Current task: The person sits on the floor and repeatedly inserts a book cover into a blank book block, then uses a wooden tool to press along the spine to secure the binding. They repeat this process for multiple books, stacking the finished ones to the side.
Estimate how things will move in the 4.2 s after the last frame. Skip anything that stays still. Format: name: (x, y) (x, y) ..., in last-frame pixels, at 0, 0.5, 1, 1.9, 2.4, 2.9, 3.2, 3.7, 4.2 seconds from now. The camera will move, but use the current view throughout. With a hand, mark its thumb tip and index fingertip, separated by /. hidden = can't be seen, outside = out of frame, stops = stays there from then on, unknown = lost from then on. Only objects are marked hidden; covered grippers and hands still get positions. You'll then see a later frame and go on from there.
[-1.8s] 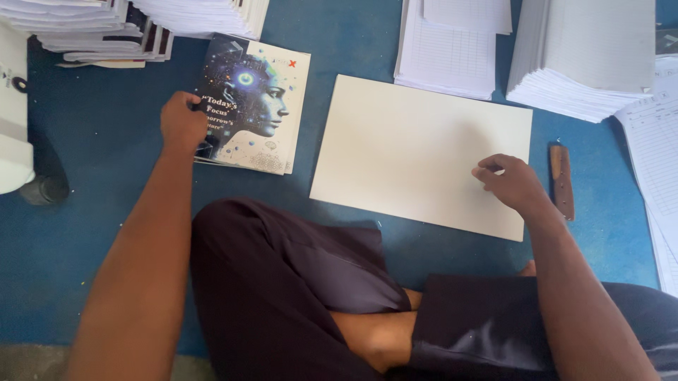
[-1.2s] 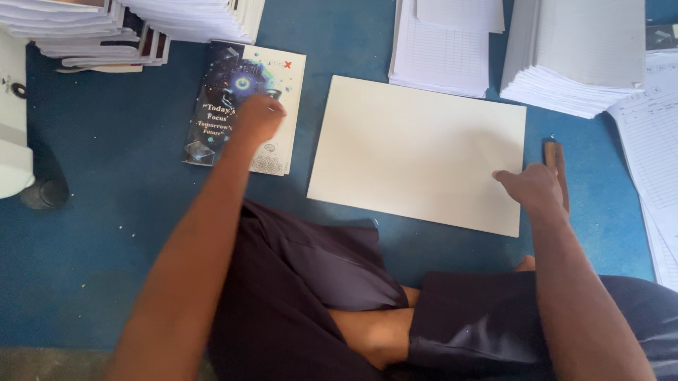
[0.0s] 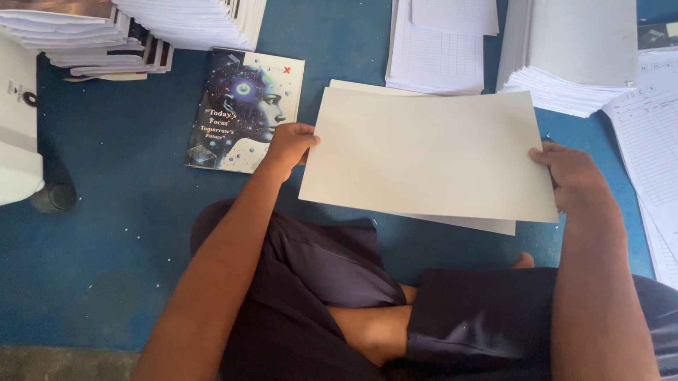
printed book cover with white inside: (428, 152) (445, 151) (438, 145) (408, 138) (399, 142) stops
left hand: (318, 138)/(318, 134) (344, 142)/(341, 132) (343, 145)/(346, 126) (344, 141)/(346, 142) (352, 136)/(348, 146) (355, 147)/(348, 140) (354, 149)/(348, 140) (354, 149)/(349, 139) (349, 142)/(354, 126)
right hand: (536, 150)/(537, 148) (564, 115)/(537, 121) (485, 131)/(492, 98) (403, 150)/(436, 115) (410, 149)/(420, 121) (404, 152)/(414, 124) (401, 153)/(412, 125) stops

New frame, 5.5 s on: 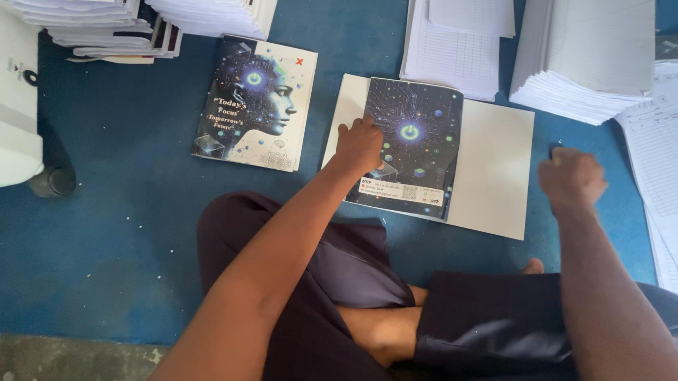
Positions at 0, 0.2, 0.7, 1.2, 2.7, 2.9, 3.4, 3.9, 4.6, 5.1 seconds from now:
flat brown wooden tool: (560, 182) (560, 182) (561, 174) (446, 162) (469, 114) (472, 106) (466, 115) (456, 162) (450, 198) (452, 211)
left hand: (379, 169)/(373, 142) (380, 165)/(388, 132) (380, 158)/(392, 140) (382, 164)/(390, 140) (386, 178)/(393, 138) (387, 178)/(394, 137) (387, 177)/(393, 137) (388, 176)/(390, 140) (385, 177)/(385, 143) (386, 178)/(391, 140)
right hand: (548, 163)/(555, 156) (559, 189)/(567, 182) (560, 180)/(570, 168) (453, 173)/(445, 147) (472, 127)/(472, 102) (475, 121)/(476, 96) (471, 127)/(469, 105) (465, 170)/(451, 152) (460, 204)/(443, 188) (460, 215)/(442, 202)

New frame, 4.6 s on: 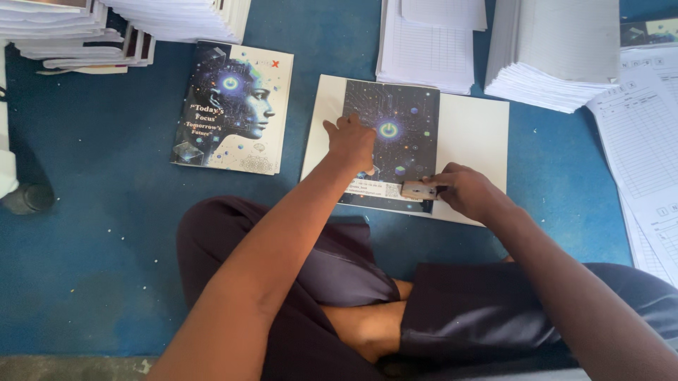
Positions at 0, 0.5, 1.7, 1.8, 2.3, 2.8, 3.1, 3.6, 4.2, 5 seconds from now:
printed book cover with white inside: (387, 145) (388, 145) (388, 144) (389, 144) (384, 141) (388, 145) (381, 133) (363, 111) (331, 85) (269, 89)
flat brown wooden tool: (430, 190) (432, 203) (536, 171) stops
left hand: (368, 173)/(366, 140) (369, 175)/(372, 137) (371, 174)/(366, 132) (371, 174)/(366, 132) (369, 162)/(371, 125) (379, 142)/(371, 137) (422, 172)/(390, 134) (396, 147)/(385, 111) (325, 117)/(315, 88) (225, 95)/(219, 63)
right hand: (442, 197)/(425, 181) (443, 207)/(425, 196) (541, 170)/(561, 155) (547, 163)/(564, 153) (440, 163)/(453, 158) (425, 169)/(425, 170) (425, 145)/(420, 152) (434, 136)/(412, 150) (417, 161)/(414, 178) (415, 166)/(416, 181)

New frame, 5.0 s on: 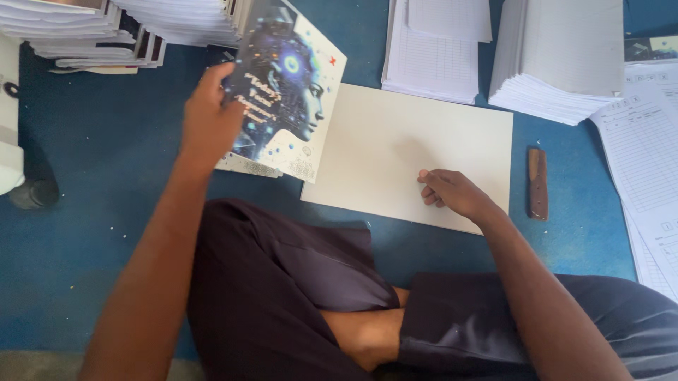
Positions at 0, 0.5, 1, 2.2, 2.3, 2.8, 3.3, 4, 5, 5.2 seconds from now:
printed book cover with white inside: (282, 93) (245, 105) stops
left hand: (239, 98)/(233, 66) (195, 119)/(189, 93) (204, 128)/(188, 104) (216, 142)/(198, 126) (216, 141)/(198, 126) (249, 109)/(240, 94) (319, 147)/(309, 145) (324, 148)/(312, 141) (324, 148)/(320, 143) (328, 149)/(326, 140)
right hand: (424, 173)/(423, 188) (421, 172)/(423, 187) (421, 174)/(424, 188) (420, 175)/(421, 190) (420, 176)/(422, 190) (431, 178)/(435, 179) (491, 177)/(515, 183) (485, 181)/(509, 186) (504, 157)/(527, 162) (513, 169)/(519, 180)

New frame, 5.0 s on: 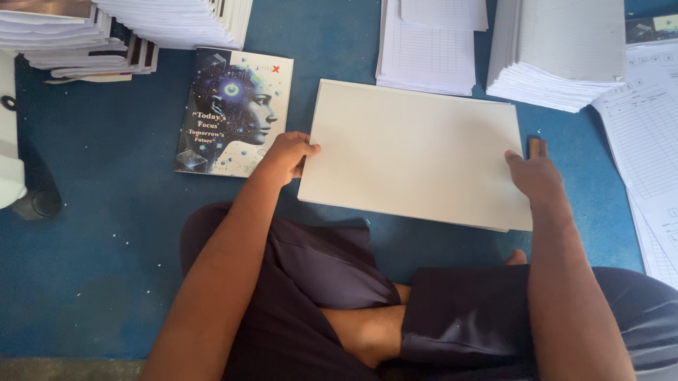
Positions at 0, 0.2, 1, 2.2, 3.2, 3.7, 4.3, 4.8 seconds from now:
printed book cover with white inside: (414, 155) (419, 156) (445, 155) (429, 147) (404, 148) (404, 152) stops
left hand: (319, 148)/(315, 142) (323, 149)/(321, 139) (340, 158)/(341, 134) (347, 144)/(350, 150) (356, 138)/(355, 152) (365, 153)/(356, 148) stops
right hand: (506, 150)/(531, 153) (516, 162)/(522, 173) (550, 105)/(534, 125) (465, 154)/(452, 125) (415, 178)/(424, 127) (399, 178)/(420, 131) (396, 180)/(419, 137) (395, 180)/(418, 137)

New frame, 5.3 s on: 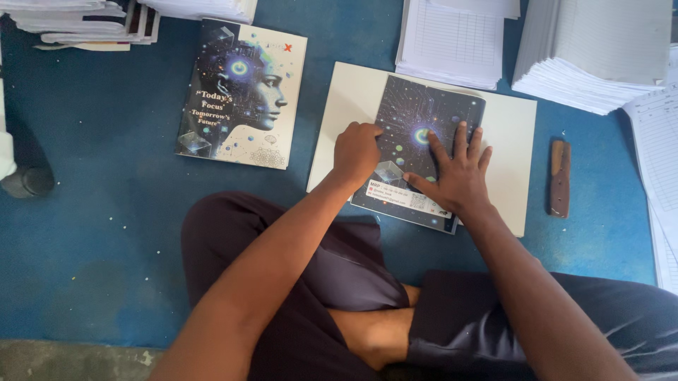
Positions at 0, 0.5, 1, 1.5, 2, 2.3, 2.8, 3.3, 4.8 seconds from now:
flat brown wooden tool: (559, 178) (559, 178) (559, 178) (560, 178) (484, 149) (460, 165) (470, 138) (481, 114) (459, 192)
left hand: (372, 145)/(379, 129) (377, 147)/(380, 136) (393, 176)/(386, 151) (396, 177)/(385, 152) (394, 167)/(403, 144) (393, 161)/(404, 143) (395, 156)/(405, 142) (395, 161)/(406, 140) (389, 162)/(400, 141)
right hand: (405, 178)/(431, 136) (405, 180)/(431, 136) (469, 151)/(484, 135) (558, 184)/(567, 180) (488, 160)/(483, 132) (463, 173)/(457, 147) (476, 151)/(476, 123) (483, 124)/(490, 101) (466, 196)/(452, 178)

